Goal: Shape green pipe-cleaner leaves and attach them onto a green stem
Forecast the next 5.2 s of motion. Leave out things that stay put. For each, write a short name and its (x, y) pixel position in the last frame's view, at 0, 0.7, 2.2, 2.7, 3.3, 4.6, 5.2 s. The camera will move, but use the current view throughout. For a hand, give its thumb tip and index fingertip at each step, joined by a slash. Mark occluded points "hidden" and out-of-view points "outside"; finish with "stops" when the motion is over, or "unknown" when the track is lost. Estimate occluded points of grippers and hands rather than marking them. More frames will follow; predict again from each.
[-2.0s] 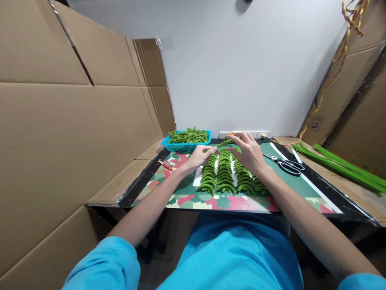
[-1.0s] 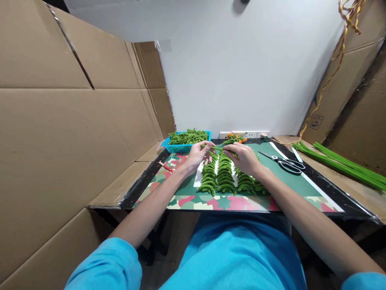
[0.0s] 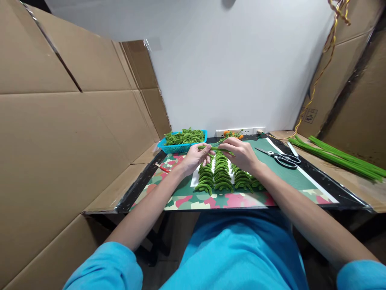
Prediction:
green pipe-cleaner leaf: (215, 148) (215, 147) (217, 152) (217, 150) (216, 148) (217, 148) (222, 153)
left hand: (214, 146)/(210, 149) (216, 147)/(212, 151) (221, 151)/(214, 155) (220, 148)/(215, 152) (220, 149)/(215, 152) (219, 151)/(216, 150) (224, 153)/(221, 154)
right hand: (222, 149)/(217, 149) (217, 146)/(219, 150) (220, 157)/(219, 156) (220, 152)/(220, 153) (220, 150)/(216, 148) (219, 149)/(216, 152) (222, 154)/(228, 156)

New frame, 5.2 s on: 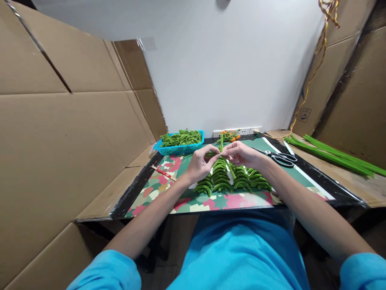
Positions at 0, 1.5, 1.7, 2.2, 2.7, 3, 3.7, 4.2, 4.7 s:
green pipe-cleaner leaf: (221, 154) (209, 144) (212, 142) (211, 155) (208, 148) (215, 148) (215, 150) (215, 150) (215, 147)
left hand: (222, 155)/(220, 155) (242, 118)/(213, 121) (244, 123)/(230, 118) (210, 154)/(208, 157) (213, 152)/(205, 156) (218, 152)/(210, 155) (217, 154)/(213, 154) (215, 154)/(216, 154) (216, 148)/(213, 150)
right hand: (221, 155)/(227, 157) (215, 147)/(209, 144) (215, 146)/(211, 143) (220, 158)/(209, 156) (215, 151)/(211, 154) (217, 151)/(213, 153) (218, 152)/(213, 154) (211, 148)/(218, 157) (213, 146)/(219, 152)

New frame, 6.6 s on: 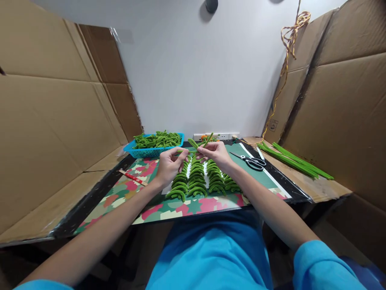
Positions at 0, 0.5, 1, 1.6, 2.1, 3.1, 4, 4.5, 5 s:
green pipe-cleaner leaf: (197, 147) (192, 155) (194, 154) (194, 152) (193, 153) stops
left hand: (190, 150)/(189, 155) (192, 153)/(189, 155) (198, 159)/(195, 165) (198, 158)/(192, 162) (196, 155)/(188, 160) (193, 154)/(188, 159) (194, 155)/(190, 157) (194, 156)/(192, 161) (197, 159)/(193, 165)
right hand: (197, 149)/(197, 151) (189, 166)/(194, 168) (190, 158)/(202, 167) (193, 153)/(201, 160) (196, 158)/(198, 164) (192, 158)/(196, 165) (196, 159)/(193, 158) (197, 158)/(190, 153) (198, 155)/(191, 150)

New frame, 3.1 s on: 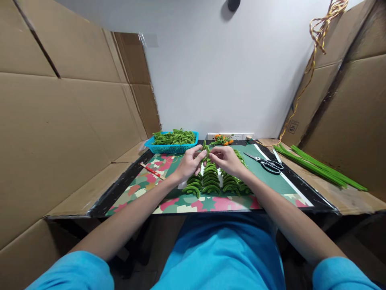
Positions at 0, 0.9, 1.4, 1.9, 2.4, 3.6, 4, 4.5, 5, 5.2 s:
left hand: (209, 150)/(203, 155) (210, 151)/(205, 153) (211, 152)/(207, 158) (213, 156)/(208, 161) (211, 152)/(205, 157) (211, 152)/(207, 154) (211, 153)/(207, 152) (211, 156)/(206, 158) stops
right hand: (207, 154)/(211, 161) (211, 155)/(208, 154) (212, 154)/(205, 149) (213, 152)/(206, 146) (211, 154)/(210, 156) (213, 155)/(211, 157) (211, 155)/(209, 157) (210, 156)/(208, 159) (210, 160)/(213, 169) (210, 159)/(212, 167)

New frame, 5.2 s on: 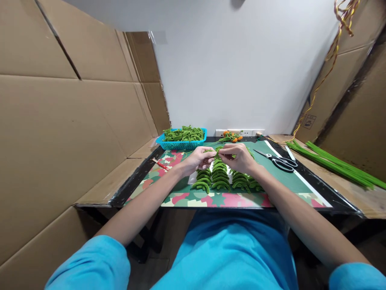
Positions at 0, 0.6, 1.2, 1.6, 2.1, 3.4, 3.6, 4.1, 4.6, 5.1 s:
right hand: (219, 154)/(221, 162) (219, 151)/(219, 154) (221, 148)/(219, 151) (217, 149)/(219, 151) (219, 149)/(221, 152) (217, 152)/(215, 146) (216, 151)/(213, 147) (218, 153)/(214, 151) (217, 151)/(222, 160) (217, 148)/(222, 158)

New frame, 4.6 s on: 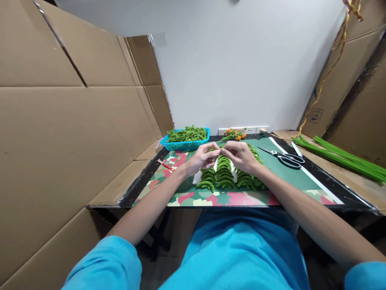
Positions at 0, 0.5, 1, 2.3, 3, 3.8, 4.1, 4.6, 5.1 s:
green pipe-cleaner leaf: (219, 150) (220, 150) (219, 151) (221, 147) (219, 148) (220, 145) (222, 145) stops
right hand: (220, 149)/(225, 158) (220, 147)/(226, 156) (221, 155)/(219, 150) (223, 148)/(225, 154) (219, 144)/(221, 153) (220, 144)/(223, 152) (223, 143)/(226, 149) (224, 139)/(229, 151) (220, 145)/(220, 148)

